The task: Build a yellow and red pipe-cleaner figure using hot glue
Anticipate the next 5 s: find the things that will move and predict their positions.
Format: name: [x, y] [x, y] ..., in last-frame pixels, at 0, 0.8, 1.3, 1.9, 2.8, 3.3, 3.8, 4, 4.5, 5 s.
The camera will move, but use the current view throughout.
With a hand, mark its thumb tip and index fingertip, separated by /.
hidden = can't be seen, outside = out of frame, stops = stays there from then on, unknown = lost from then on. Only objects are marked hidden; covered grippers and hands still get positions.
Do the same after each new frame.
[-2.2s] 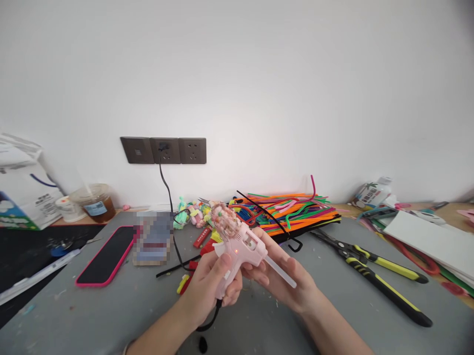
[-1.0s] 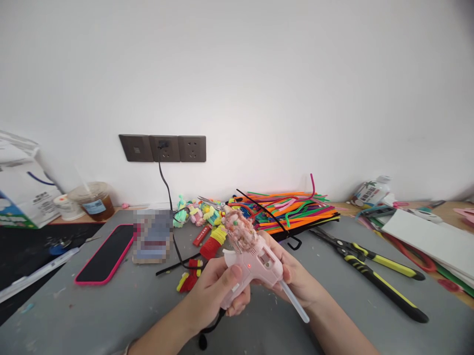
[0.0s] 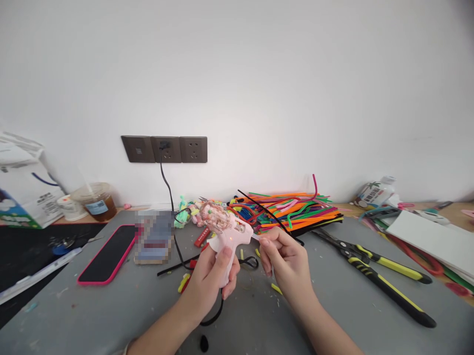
pink hot glue gun: [229, 235] [229, 235] [232, 236] [235, 240] [237, 240] [239, 238] [249, 246] [249, 246] [253, 248] [249, 247]
left hand: [232, 243]/[232, 270] [232, 244]/[233, 274] [236, 247]/[234, 277] [237, 252]/[236, 278] [232, 247]/[245, 266] [239, 249]/[238, 278] [249, 259]/[243, 284] [249, 258]/[243, 283] [250, 262]/[243, 286] [247, 260]/[240, 282]
right hand: [262, 235]/[263, 249] [261, 237]/[262, 250] [264, 238]/[267, 257] [277, 232]/[263, 245] [263, 238]/[270, 268] [269, 231]/[261, 225] [259, 234]/[258, 235] [276, 226]/[260, 229] [269, 232]/[258, 235] [260, 235]/[258, 236]

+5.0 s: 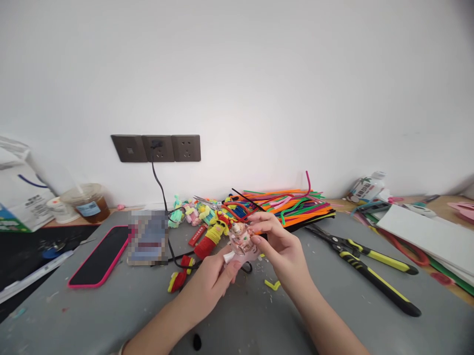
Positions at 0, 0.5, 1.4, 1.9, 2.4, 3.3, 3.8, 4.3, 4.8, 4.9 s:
pink hot glue gun: [241, 246] [240, 243] [248, 256] [240, 243] [238, 242] stops
left hand: [240, 258]/[233, 280] [236, 254]/[232, 275] [246, 269]/[250, 267] [238, 255]/[234, 263] [242, 256]/[238, 255] [238, 257]/[232, 249] [237, 252]/[232, 248] [239, 256]/[233, 250] stops
right hand: [251, 233]/[249, 234] [269, 221]/[255, 218] [276, 225]/[265, 230] [273, 221]/[267, 220] [254, 232]/[257, 231] [256, 229]/[258, 240] [253, 229]/[257, 230] [254, 230]/[256, 238] [258, 227]/[263, 238] [258, 224]/[264, 228]

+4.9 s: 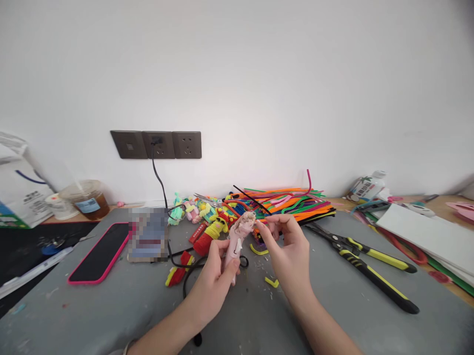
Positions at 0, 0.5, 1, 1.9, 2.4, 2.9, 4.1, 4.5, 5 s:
pink hot glue gun: [238, 236] [236, 233] [239, 236] [239, 233] [239, 232] [238, 232] [240, 232] [241, 235] [220, 226]
right hand: [259, 222]/[265, 225] [257, 226]/[256, 220] [256, 225]/[254, 230] [290, 209]/[289, 214] [275, 212]/[270, 209] [262, 221]/[261, 214] [336, 248]/[341, 262] [331, 233]/[316, 270] [280, 245]/[289, 321]

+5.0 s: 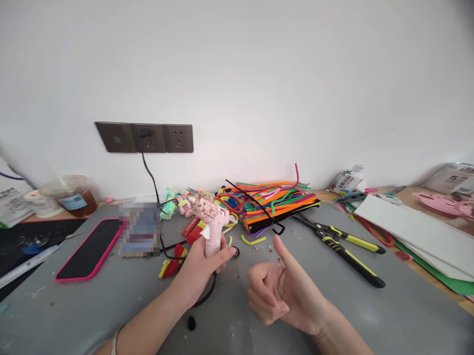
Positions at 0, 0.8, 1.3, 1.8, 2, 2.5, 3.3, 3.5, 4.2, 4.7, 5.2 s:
pink hot glue gun: [213, 218] [217, 228] [211, 222] [210, 221] [209, 221] [209, 220] [208, 219] [208, 219] [213, 224] stops
left hand: [239, 245]/[225, 243] [249, 268]/[228, 257] [244, 258]/[223, 251] [244, 258]/[223, 250] [243, 256]/[223, 250] [244, 255]/[222, 249] [243, 255]/[222, 248] [242, 252]/[223, 247] [241, 256]/[224, 253] [242, 257]/[225, 253] [245, 259]/[225, 256]
right hand: [269, 233]/[275, 300] [240, 242]/[257, 319] [260, 243]/[297, 325] [260, 240]/[307, 327] [264, 235]/[288, 294] [265, 229]/[266, 251] [252, 240]/[245, 249] [239, 256]/[240, 256] [259, 236]/[259, 240] [288, 234]/[294, 243] [291, 233]/[293, 235]

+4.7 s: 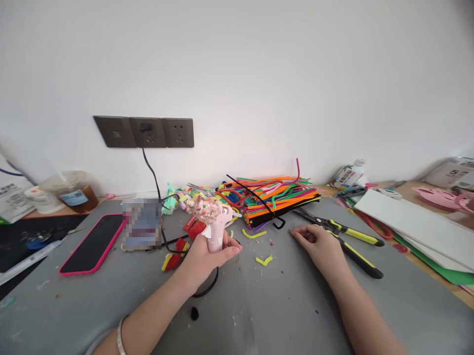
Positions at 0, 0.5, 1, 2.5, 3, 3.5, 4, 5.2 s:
pink hot glue gun: [215, 217] [217, 219] [218, 220] [222, 225] [226, 230] [230, 231] [251, 231] [272, 227]
yellow and red pipe-cleaner figure: [197, 230] [197, 230] [197, 230] [197, 230] [197, 230] [197, 230] [197, 230] [205, 202]
left hand: [243, 250]/[226, 246] [246, 251]/[226, 249] [245, 249]/[228, 251] [241, 249]/[237, 251] [236, 253]/[232, 260] [247, 256]/[237, 265] [257, 278]/[255, 258] [208, 215]/[204, 209]
right hand: [288, 227]/[294, 236] [291, 227]/[294, 229] [307, 219]/[319, 228] [256, 245]/[236, 251] [251, 258]/[231, 256] [245, 249]/[232, 249] [245, 239]/[238, 250] [265, 234]/[249, 237]

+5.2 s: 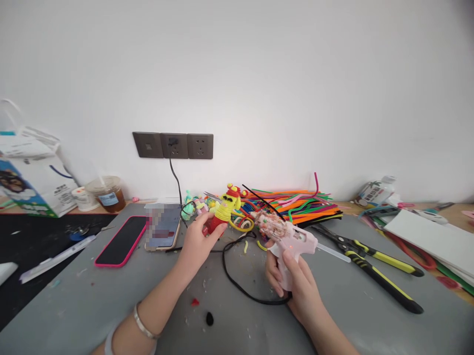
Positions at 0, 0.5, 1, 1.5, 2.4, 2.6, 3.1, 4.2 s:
pink hot glue gun: [290, 241] [288, 244] [287, 244] [288, 244] [283, 248] stops
yellow and red pipe-cleaner figure: [224, 210] [222, 208] [220, 208] [225, 210] [232, 216] stops
left hand: [225, 222]/[221, 217] [228, 223]/[225, 215] [226, 223]/[222, 213] [229, 228]/[222, 216] [239, 235]/[238, 226] [238, 233]/[236, 225] [237, 232]/[236, 225] [236, 230]/[235, 224]
right hand: [283, 247]/[265, 249] [278, 251]/[263, 253] [277, 252]/[264, 255] [278, 252]/[264, 254] [275, 256]/[268, 275] [274, 258]/[275, 284] [273, 257]/[268, 276] [278, 255]/[265, 267]

